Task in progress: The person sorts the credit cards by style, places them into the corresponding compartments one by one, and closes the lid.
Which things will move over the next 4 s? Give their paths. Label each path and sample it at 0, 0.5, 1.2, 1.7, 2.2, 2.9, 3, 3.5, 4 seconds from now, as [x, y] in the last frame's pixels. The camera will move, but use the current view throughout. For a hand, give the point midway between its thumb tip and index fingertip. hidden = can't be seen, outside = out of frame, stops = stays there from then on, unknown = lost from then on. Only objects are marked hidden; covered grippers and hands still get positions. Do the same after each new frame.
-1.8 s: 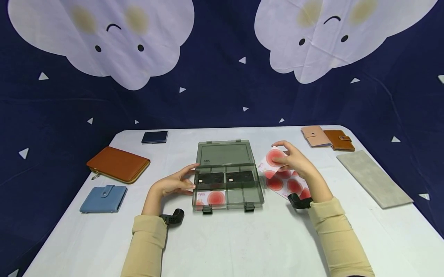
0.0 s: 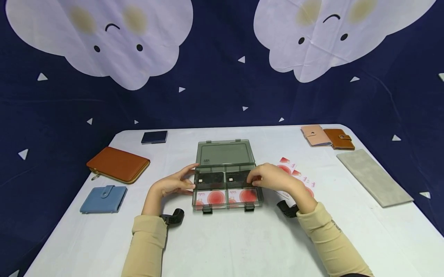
white card with red circle: [275, 182] [275, 182] [277, 180] [275, 161] [256, 164] [218, 191] [218, 191] [218, 191] [210, 196]
right hand: [252, 184] [275, 176] [280, 180] [275, 153] [254, 154] [228, 185] [227, 187] [225, 189] [223, 201]

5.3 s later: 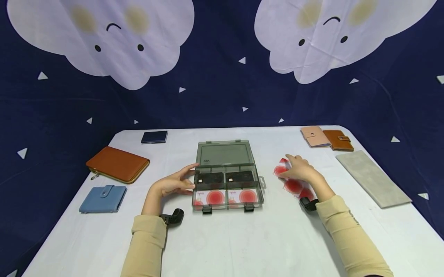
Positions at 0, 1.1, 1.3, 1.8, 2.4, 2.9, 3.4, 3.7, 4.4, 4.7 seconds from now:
white card with red circle: [282, 168] [269, 162] [259, 163] [243, 187] [241, 196] stops
white card with red circle: [294, 186] [294, 186] [294, 186] [294, 186] [294, 186] [294, 186] [294, 186] [292, 183] [292, 177] [285, 172]
right hand: [284, 166] [277, 158] [265, 160] [243, 180] [242, 190] [247, 185] [281, 176] [294, 179] [297, 175] [288, 165]

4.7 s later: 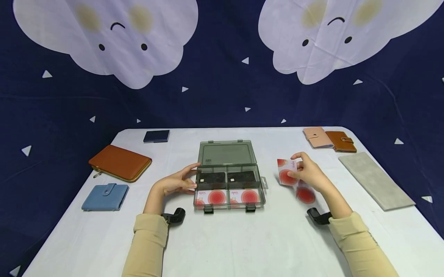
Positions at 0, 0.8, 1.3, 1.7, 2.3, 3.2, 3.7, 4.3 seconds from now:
white card with red circle: [288, 172] [222, 183] [212, 197] stops
white card with red circle: [306, 193] [306, 193] [306, 193] [306, 193] [306, 193] [307, 191] [304, 188] [283, 167]
right hand: [290, 166] [226, 180] [222, 192] [220, 193] [244, 179] [313, 191] [311, 191] [289, 166]

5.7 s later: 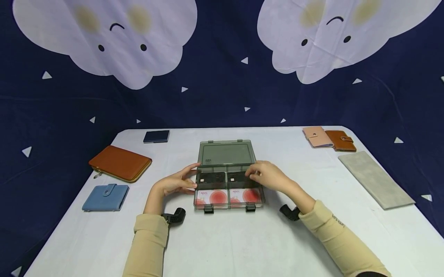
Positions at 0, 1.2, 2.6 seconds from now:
translucent green card box lid: [227, 152] [226, 148] [228, 183]
left hand: [199, 175] [189, 156] [213, 210]
right hand: [249, 176] [259, 134] [247, 209]

